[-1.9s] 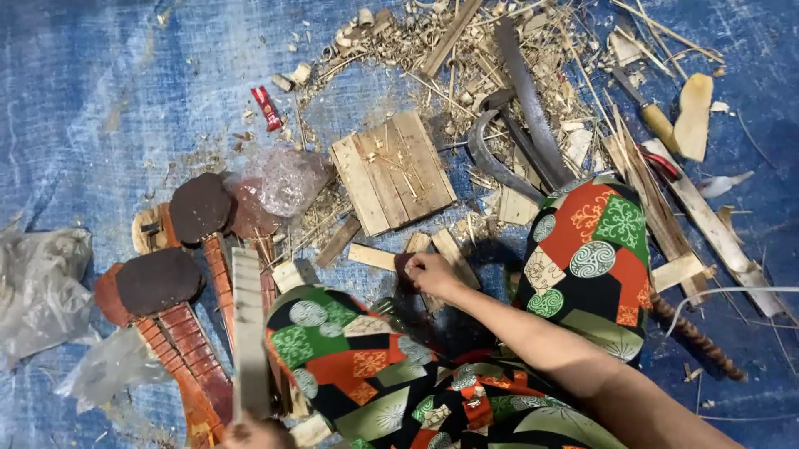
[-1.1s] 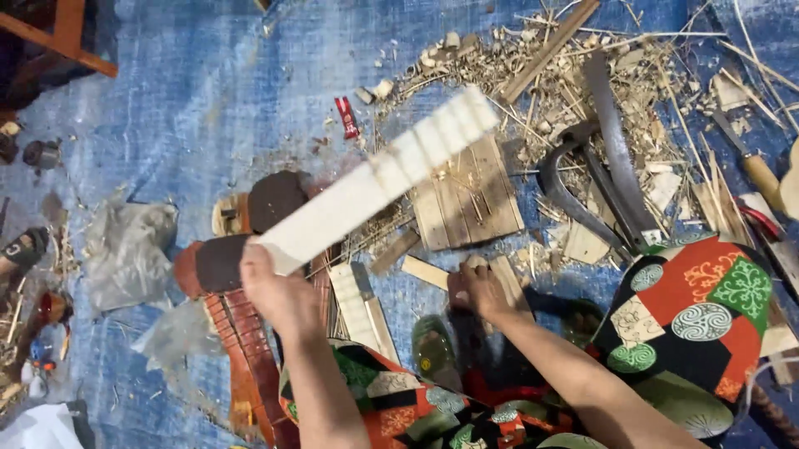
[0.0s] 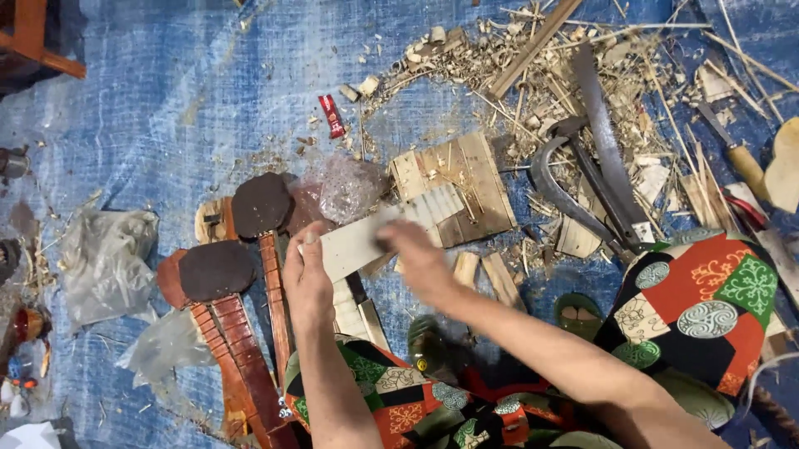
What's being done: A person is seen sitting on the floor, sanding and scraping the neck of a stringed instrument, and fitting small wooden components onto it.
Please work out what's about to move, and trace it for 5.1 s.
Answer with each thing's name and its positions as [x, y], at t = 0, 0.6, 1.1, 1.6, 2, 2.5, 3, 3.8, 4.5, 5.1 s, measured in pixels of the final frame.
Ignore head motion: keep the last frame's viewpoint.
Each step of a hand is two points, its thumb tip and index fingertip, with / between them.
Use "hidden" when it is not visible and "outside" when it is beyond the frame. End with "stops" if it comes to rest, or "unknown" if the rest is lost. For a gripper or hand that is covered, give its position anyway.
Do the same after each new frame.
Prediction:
pale wooden instrument neck: [385, 231] [379, 225] [379, 229] [371, 234] [370, 243] [373, 241] [376, 233] [378, 224] [385, 216] [394, 206]
dark red sandpaper piece: [387, 233] [358, 232] [351, 233] [354, 238] [480, 226] [505, 241] [466, 264] [460, 255] [472, 247] [473, 237]
square wooden board: [454, 191] [454, 191] [454, 191] [454, 191] [454, 191] [454, 191] [454, 191] [454, 191] [446, 178] [449, 163]
left hand: [310, 233]/[322, 224] [299, 226]/[322, 224] [300, 226]/[321, 223] [285, 235]/[313, 223] [301, 235]/[311, 227] [324, 223]/[328, 216] [338, 222]/[332, 214] [347, 221]/[341, 213] [326, 219]/[341, 206] [307, 228]/[321, 214]
right hand: [395, 242]/[375, 226] [374, 250]/[349, 240] [375, 245]/[344, 238] [373, 258]/[341, 251] [495, 229]/[483, 214] [521, 216]/[521, 232] [467, 235]/[466, 258] [466, 226]/[465, 241] [478, 213]/[476, 224] [479, 205]/[482, 217]

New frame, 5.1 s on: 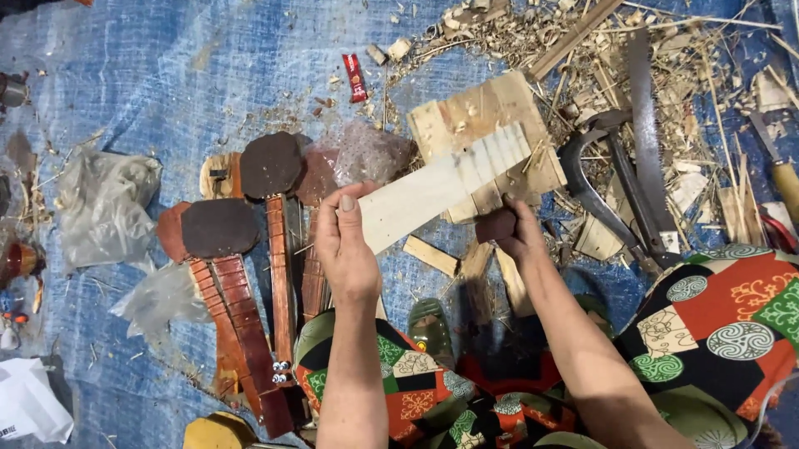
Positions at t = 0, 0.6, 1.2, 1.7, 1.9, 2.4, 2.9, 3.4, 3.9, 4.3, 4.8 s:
pale wooden instrument neck: [439, 187] [422, 197] [421, 199] [424, 212] [420, 211] [409, 205] [395, 204] [397, 207] [403, 206] [423, 204] [422, 201]
dark red sandpaper piece: [494, 226] [489, 239] [478, 246] [495, 262] [464, 197] [423, 199] [417, 193] [446, 179] [463, 179] [476, 177] [468, 173]
square wooden board: [487, 146] [493, 159] [491, 168] [488, 184] stops
left hand: [344, 199]/[358, 185] [356, 198]/[369, 185] [358, 198]/[369, 186] [348, 195]/[372, 197] [344, 192]/[368, 193] [333, 183]/[355, 189] [340, 183]/[361, 188] [337, 186]/[359, 190] [337, 184]/[365, 192] [334, 190]/[362, 199] [340, 187]/[367, 198]
right hand: [507, 193]/[507, 206] [502, 206]/[493, 224] [486, 213]/[488, 237] [504, 211]/[509, 228] [476, 179]/[484, 173] [410, 207]/[413, 180] [412, 202]/[403, 192] [436, 180]/[427, 170] [467, 175]/[462, 174] [478, 179]/[477, 177] [468, 177]/[457, 178]

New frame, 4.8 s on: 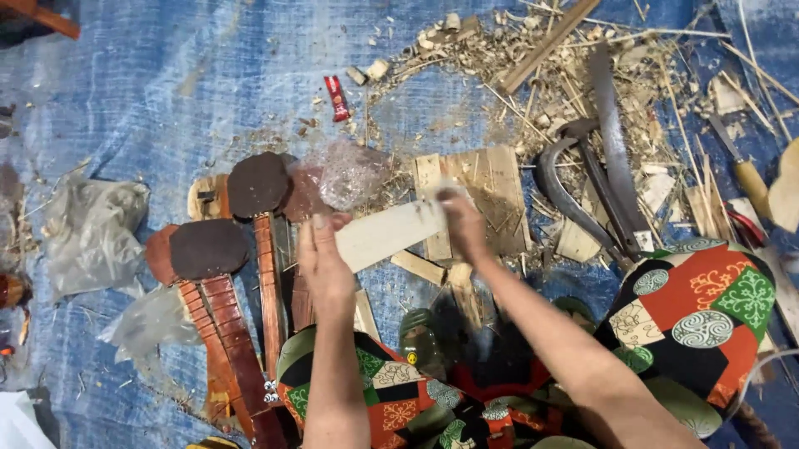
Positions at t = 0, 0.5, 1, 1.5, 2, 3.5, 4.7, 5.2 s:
pale wooden instrument neck: [397, 229] [396, 229] [395, 225] [390, 225] [384, 228] [362, 237] stops
dark red sandpaper piece: [446, 196] [442, 196] [446, 206] [423, 210] [373, 213] [427, 221] [382, 212] [394, 212]
left hand: [316, 220]/[344, 229] [320, 216]/[348, 227] [302, 216]/[339, 223] [295, 216]/[332, 217] [295, 226]/[330, 195] [258, 227]/[306, 229] [274, 225]/[312, 231] [280, 221]/[318, 227]
right hand: [446, 200]/[435, 201] [441, 198]/[431, 195] [441, 213]/[429, 204] [421, 228]/[410, 216] [376, 235]/[360, 230] [425, 232]/[422, 221] [379, 235]/[371, 222] [394, 233]/[385, 224]

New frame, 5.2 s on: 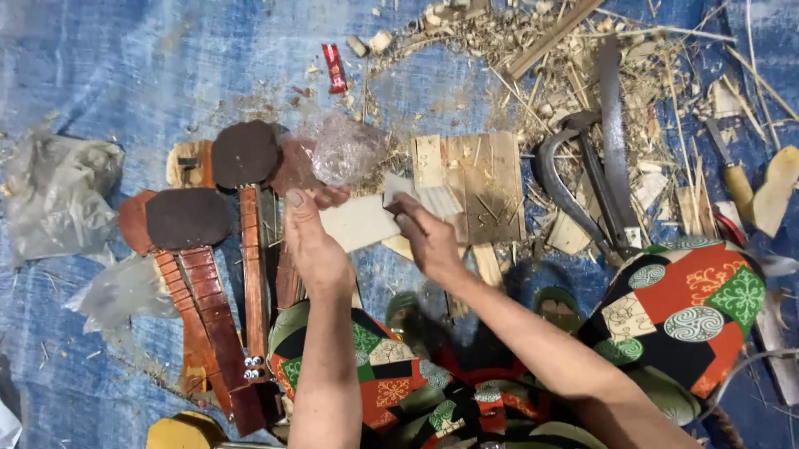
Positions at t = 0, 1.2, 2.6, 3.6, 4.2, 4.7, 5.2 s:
pale wooden instrument neck: [377, 218] [380, 219] [372, 227] [346, 224] [379, 156] [513, 20] [551, 139]
dark red sandpaper piece: [398, 195] [433, 206] [451, 209] [491, 219] [507, 261] [660, 170] [595, 198]
left hand: [286, 197]/[325, 206] [275, 201]/[320, 209] [284, 201]/[337, 184] [282, 193]/[272, 180] [232, 206]/[230, 199] [326, 156]/[322, 145] [464, 183]/[449, 147]
right hand: [397, 217]/[388, 206] [433, 217]/[423, 208] [447, 223]/[445, 220] [519, 208]/[520, 203] [488, 210]/[467, 200] [694, 74]/[651, 93] [556, 154]/[549, 137]

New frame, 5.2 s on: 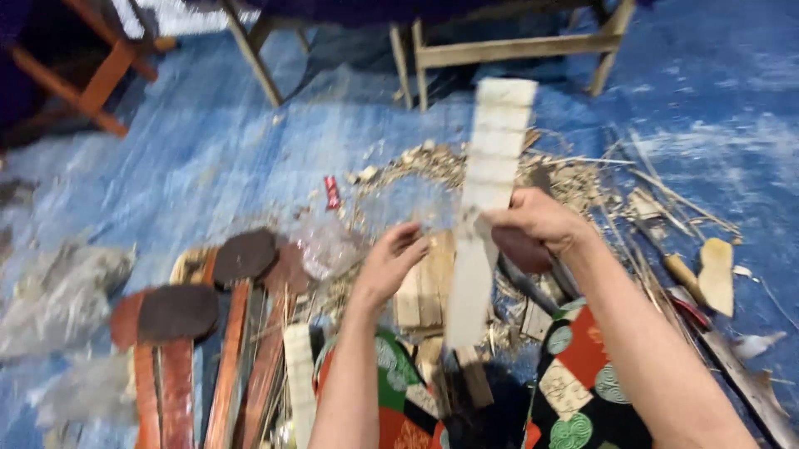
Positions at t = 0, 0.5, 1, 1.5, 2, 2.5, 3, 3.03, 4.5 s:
pale wooden instrument neck: [484, 212] [419, 242] [336, 216] [301, 219] [298, 226] [297, 216] [353, 200] [363, 197] [463, 227]
dark red sandpaper piece: [521, 247] [512, 224] [491, 246] [426, 304] [452, 272] stops
curved sickle knife: [531, 291] [531, 291] [531, 291] [531, 291] [531, 291] [533, 269] [541, 184] [543, 172] [467, 229]
left hand: [426, 243]/[416, 225] [423, 225]/[434, 221] [348, 210]/[348, 204] [323, 216]/[315, 207] [312, 227]/[299, 208] [320, 228]/[303, 210] [363, 219]/[350, 203] [370, 216]/[357, 198] [446, 251]/[450, 238]
right hand: [489, 220]/[483, 212] [531, 168]/[527, 179] [490, 220]/[496, 208] [430, 304]/[426, 298] [535, 265]/[539, 268] [547, 292]/[553, 285] [523, 219]/[525, 205] [524, 214]/[527, 202] [478, 275]/[491, 218]

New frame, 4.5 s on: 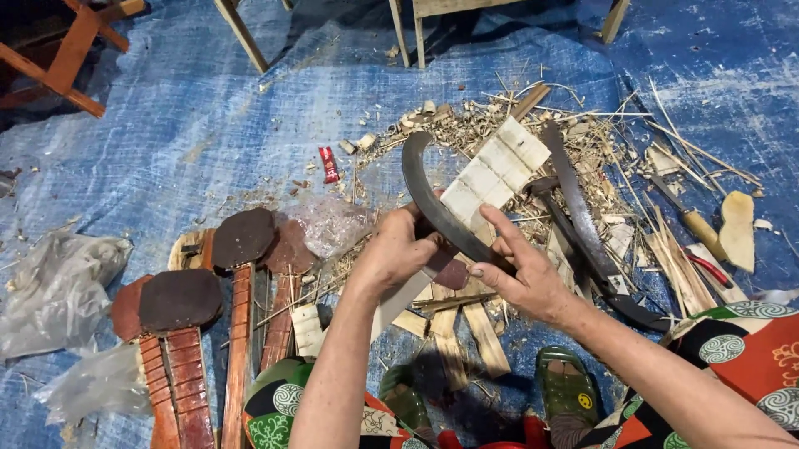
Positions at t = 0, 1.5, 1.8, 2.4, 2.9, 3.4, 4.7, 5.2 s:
pale wooden instrument neck: [456, 218] [449, 228] [447, 224] [447, 223] [449, 226] [454, 227] [437, 233] [436, 230]
curved sickle knife: [452, 228] [416, 246] [424, 246] [432, 246] [456, 241] [457, 246] [469, 240] [478, 232]
left hand: [439, 246]/[443, 231] [453, 256]/[444, 248] [441, 253]/[439, 243] [438, 254]/[438, 238] [446, 261]/[443, 246] [461, 264]/[461, 253] [439, 223]/[436, 217] [440, 224]/[432, 218]
right hand: [475, 270]/[486, 206] [472, 269]/[484, 209] [473, 273]/[484, 206] [476, 271]/[485, 208] [475, 274]/[486, 210] [470, 267]/[483, 216] [486, 257]/[503, 187] [486, 257]/[501, 189]

